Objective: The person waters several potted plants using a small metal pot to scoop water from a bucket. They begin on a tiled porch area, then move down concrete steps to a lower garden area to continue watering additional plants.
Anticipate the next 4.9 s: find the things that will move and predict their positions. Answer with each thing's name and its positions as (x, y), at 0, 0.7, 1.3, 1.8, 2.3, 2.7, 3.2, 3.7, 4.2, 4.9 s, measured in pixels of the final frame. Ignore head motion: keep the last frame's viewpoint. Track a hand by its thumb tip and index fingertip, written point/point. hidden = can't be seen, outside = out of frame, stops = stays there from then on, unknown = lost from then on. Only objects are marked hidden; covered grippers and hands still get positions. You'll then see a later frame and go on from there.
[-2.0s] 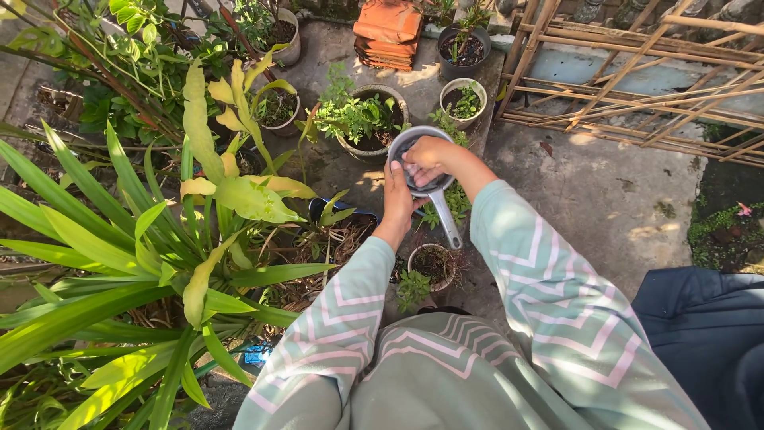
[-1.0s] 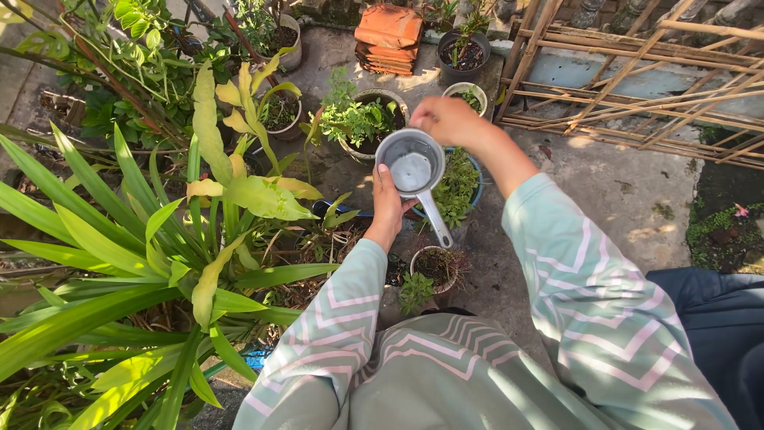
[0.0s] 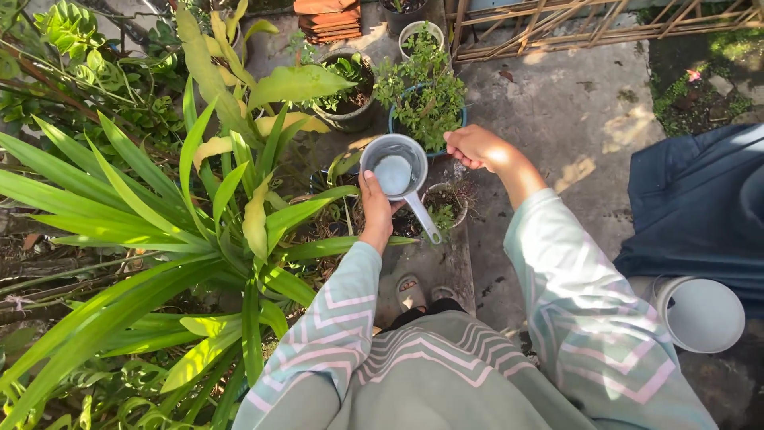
gray water dipper with handle: (394, 168) (430, 185) (414, 198) (407, 182) (337, 190) (169, 260) (134, 294) (129, 314) (122, 324) (160, 273)
left hand: (367, 171)/(363, 165) (400, 190)/(397, 180) (385, 207)/(378, 198) (375, 192)/(370, 185) (289, 206)/(310, 182) (102, 305)/(138, 263) (66, 339)/(113, 298) (79, 361)/(108, 326) (63, 370)/(101, 330) (98, 315)/(136, 277)
right hand: (445, 137)/(448, 150) (418, 172)/(419, 177) (445, 148)/(456, 163) (465, 134)/(460, 141) (314, 186)/(335, 203) (98, 172)/(141, 193) (137, 275)/(143, 286) (28, 273)/(62, 284) (78, 301)/(91, 309) (104, 180)/(136, 190)

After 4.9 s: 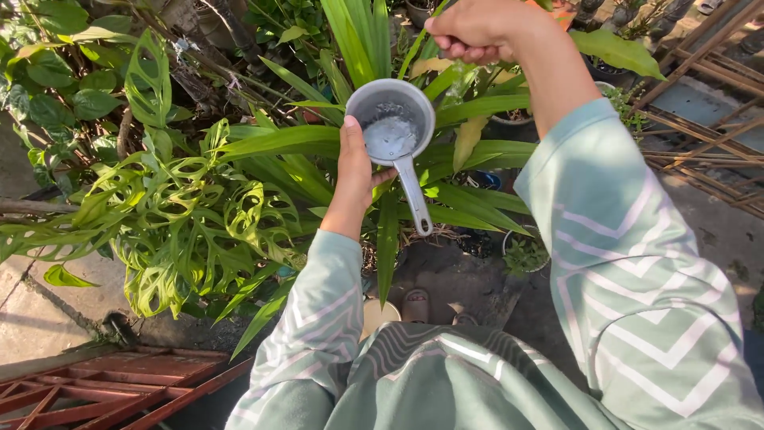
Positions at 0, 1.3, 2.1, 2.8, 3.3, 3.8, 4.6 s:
gray water dipper with handle: (390, 123) (347, 130) (293, 147) (362, 156) (380, 168) (359, 170) (539, 106)
left hand: (347, 119)/(359, 116) (305, 129)/(317, 124) (245, 155)/(270, 145) (315, 168)/(326, 159) (334, 178)/(351, 164) (318, 182)/(330, 171) (499, 92)/(501, 92)
right hand: (426, 25)/(446, 47) (329, 68)/(347, 84) (293, 156)/(301, 167) (422, 45)/(448, 61) (360, 148)/(365, 167) (318, 110)/(344, 129) (554, 81)/(536, 90)

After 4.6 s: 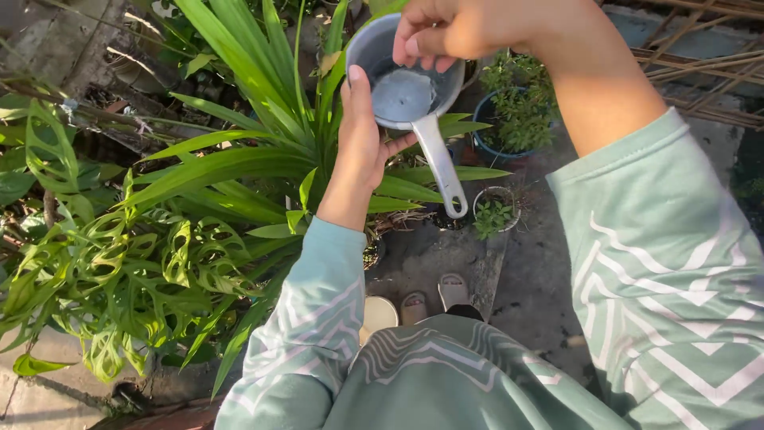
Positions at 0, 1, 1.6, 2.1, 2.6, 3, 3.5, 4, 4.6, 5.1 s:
gray water dipper with handle: (405, 76) (564, 39) (508, 5) (437, 9) outside outside outside outside outside outside
left hand: (352, 73)/(373, 71) (540, 14)/(519, 30) outside outside/(411, 10) outside/(385, 2) outside outside outside outside outside/(353, 11)
right hand: (412, 48)/(402, 61) (571, 25)/(562, 35) (485, 9)/(478, 16) outside outside outside outside outside outside outside

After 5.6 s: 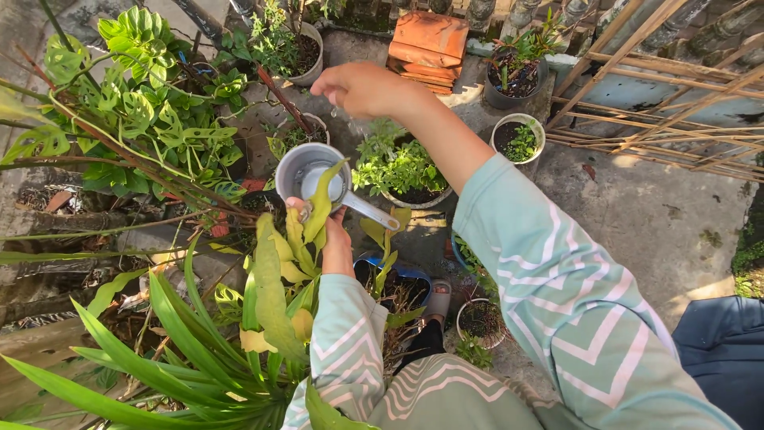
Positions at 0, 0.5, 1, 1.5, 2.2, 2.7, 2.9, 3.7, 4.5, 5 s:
gray water dipper with handle: (314, 179) (384, 168) (353, 169) (367, 162) (475, 133) (498, 102) (500, 104) (529, 100) (503, 93) (548, 149)
left hand: (294, 206)/(302, 194) (338, 159)/(333, 159) (322, 182)/(329, 174) (334, 169)/(341, 165) (444, 128)/(441, 120) (470, 96)/(465, 90) (474, 97)/(468, 91) (507, 91)/(494, 83) (472, 92)/(466, 87) (529, 141)/(518, 117)
right hand: (338, 97)/(316, 97) (371, 170)/(375, 174) (349, 91)/(375, 115) (373, 115)/(370, 126) (512, 70)/(522, 89) (613, 12)/(595, 30) (626, 11)/(608, 17) (545, 59)/(554, 76) (627, 15)/(612, 10) (511, 144)/(509, 152)

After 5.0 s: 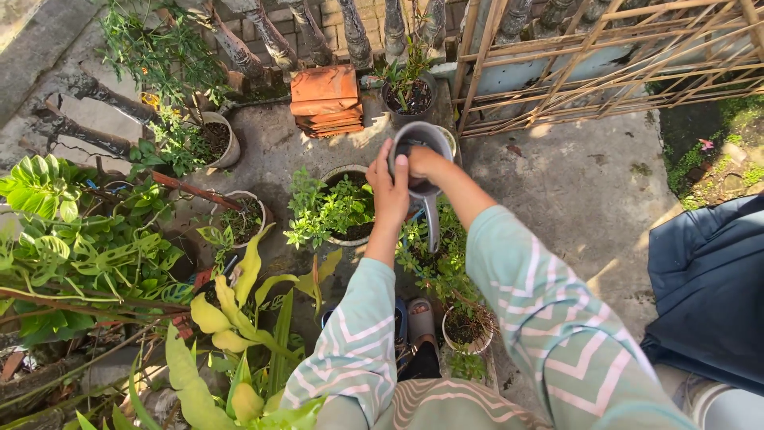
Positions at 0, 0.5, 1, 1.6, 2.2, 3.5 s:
gray water dipper with handle: (421, 160) (385, 235) (388, 286) (470, 343) (389, 370) outside
left hand: (400, 160)/(387, 142) (358, 241)/(352, 227) (359, 305)/(348, 287) (449, 353)/(420, 319) (363, 396)/(346, 358) outside/(434, 429)
right hand: (402, 163)/(406, 169) (420, 210)/(431, 225) (447, 238)/(437, 233) (426, 305)/(425, 311) (477, 273)/(466, 281) (461, 420)/outside

